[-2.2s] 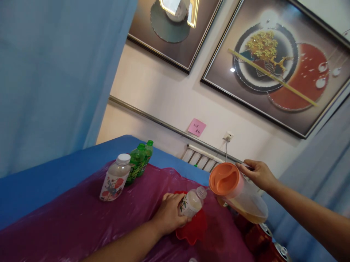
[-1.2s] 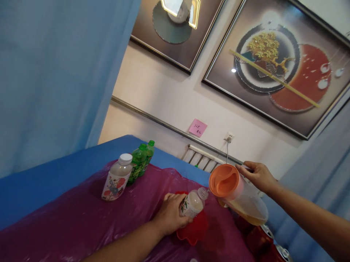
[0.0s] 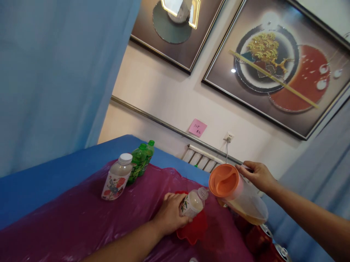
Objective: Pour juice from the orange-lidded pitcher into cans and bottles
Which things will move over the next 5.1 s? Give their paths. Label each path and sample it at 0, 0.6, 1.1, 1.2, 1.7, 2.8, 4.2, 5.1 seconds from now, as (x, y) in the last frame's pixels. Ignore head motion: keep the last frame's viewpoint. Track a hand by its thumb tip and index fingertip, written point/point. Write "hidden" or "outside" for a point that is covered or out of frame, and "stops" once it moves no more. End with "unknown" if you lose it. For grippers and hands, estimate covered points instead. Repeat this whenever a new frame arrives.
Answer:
orange-lidded pitcher: (239, 195) (239, 195) (239, 195) (239, 195) (239, 196) (236, 206) (250, 209) (250, 209)
white bottle cap: (194, 260) (194, 260) (194, 260) (194, 260) (194, 260) (194, 260) (192, 256) (213, 190)
left hand: (190, 225)/(191, 199) (191, 225)/(191, 200) (190, 225)/(191, 199) (190, 225)/(191, 200) (191, 225)/(191, 201) (188, 216)/(188, 194) (189, 210)/(187, 191) (188, 220)/(192, 196)
right hand: (235, 167)/(251, 174) (235, 167)/(251, 175) (234, 168)/(250, 175) (234, 167)/(250, 175) (234, 167)/(249, 175) (257, 187)/(259, 201) (191, 250)/(191, 238) (216, 191)/(214, 191)

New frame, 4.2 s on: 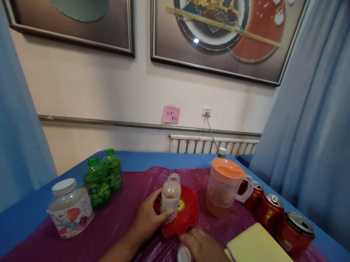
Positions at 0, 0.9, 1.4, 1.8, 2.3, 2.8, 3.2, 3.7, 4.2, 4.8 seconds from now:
clear bottle with black-lettered white label: (171, 197) (175, 202) stops
white bottle cap: (184, 254) (188, 180) (183, 187) (183, 189) (185, 189) (185, 191) (185, 191) (184, 192) (183, 190) (182, 190)
left hand: (170, 210)/(167, 190) (172, 220)/(172, 193) (170, 223)/(174, 196) (170, 224)/(174, 197) (170, 226)/(175, 198) (169, 226)/(176, 198) (171, 226)/(175, 198) (171, 227)/(176, 198) (171, 224)/(175, 196) (169, 223)/(174, 196)
right hand: (182, 249)/(178, 237) (187, 181)/(190, 179) (181, 193)/(180, 183) (182, 194)/(180, 183) (181, 195)/(183, 183) (181, 196)/(184, 184) (184, 197)/(185, 181) (191, 195)/(189, 178) (191, 197)/(189, 179) (186, 198)/(185, 183)

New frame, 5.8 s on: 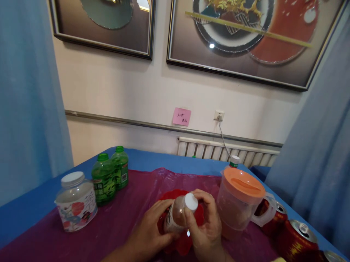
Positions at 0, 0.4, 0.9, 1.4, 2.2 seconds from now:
orange-lidded pitcher: (240, 202) (240, 202) (240, 202) (240, 202) (224, 213)
clear bottle with black-lettered white label: (179, 214) (179, 214) (176, 204) (173, 197) (171, 195)
white bottle cap: (191, 202) (191, 202) (184, 189) (179, 180) (176, 176)
left hand: (171, 237)/(180, 204) (171, 237)/(179, 205) (176, 223)/(172, 196) (172, 213)/(168, 190) (170, 210)/(166, 188)
right hand: (189, 209)/(193, 198) (192, 213)/(196, 193) (212, 202)/(213, 182) (272, 204)/(276, 194) (255, 194)/(256, 211)

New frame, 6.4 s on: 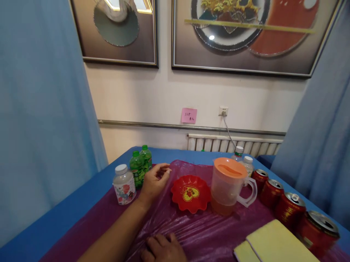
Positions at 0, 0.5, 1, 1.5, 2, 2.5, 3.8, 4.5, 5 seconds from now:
clear bottle with pink fruit label: (124, 186) (125, 185) (130, 182) (186, 174) (189, 181) (191, 182) (186, 177) (188, 176) (188, 176)
white bottle cap: (121, 169) (121, 169) (122, 166) (200, 180) (204, 189) (206, 191) (210, 232) (213, 229) (213, 229)
folded yellow cloth: (273, 245) (273, 245) (273, 245) (273, 245) (273, 245) (273, 245) (273, 245) (281, 251) (287, 246)
left hand: (170, 171)/(169, 167) (128, 188)/(108, 184) (141, 184)/(129, 183) (182, 180)/(180, 169) (179, 186)/(185, 175) (181, 188)/(187, 177) (187, 187)/(183, 174) (191, 185)/(184, 172) (190, 186)/(184, 172)
right hand: outside/(142, 257) (168, 250)/(178, 243) (192, 217)/(189, 219) (200, 200)/(205, 186) (203, 195)/(204, 186) (204, 196)/(205, 183) (210, 240)/(211, 233) (281, 251)/(264, 241) (298, 234)/(296, 241)

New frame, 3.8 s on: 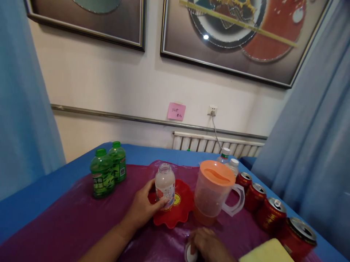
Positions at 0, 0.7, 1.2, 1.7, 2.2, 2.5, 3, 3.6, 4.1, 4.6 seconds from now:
orange-lidded pitcher: (213, 191) (213, 191) (213, 191) (213, 191) (213, 190) (216, 178) (208, 172) stops
clear bottle with pink fruit label: (165, 186) (169, 185) (169, 185) (169, 188) (168, 191) (168, 191) (167, 192) (167, 193) stops
folded yellow cloth: (268, 253) outside outside (228, 245) stops
left hand: (166, 198)/(163, 181) (171, 196)/(164, 178) (170, 196)/(164, 178) (169, 199)/(165, 180) (168, 203)/(163, 183) (168, 204)/(163, 183) (169, 205)/(164, 185) (169, 208)/(166, 187) stops
right hand: outside/(191, 254) outside/(249, 258) (288, 254)/outside (240, 214)/(242, 201) (235, 169)/(238, 184) (229, 150)/(238, 163) (211, 142)/(225, 152) (204, 143)/(222, 151) (203, 141)/(220, 148) (201, 142)/(218, 148)

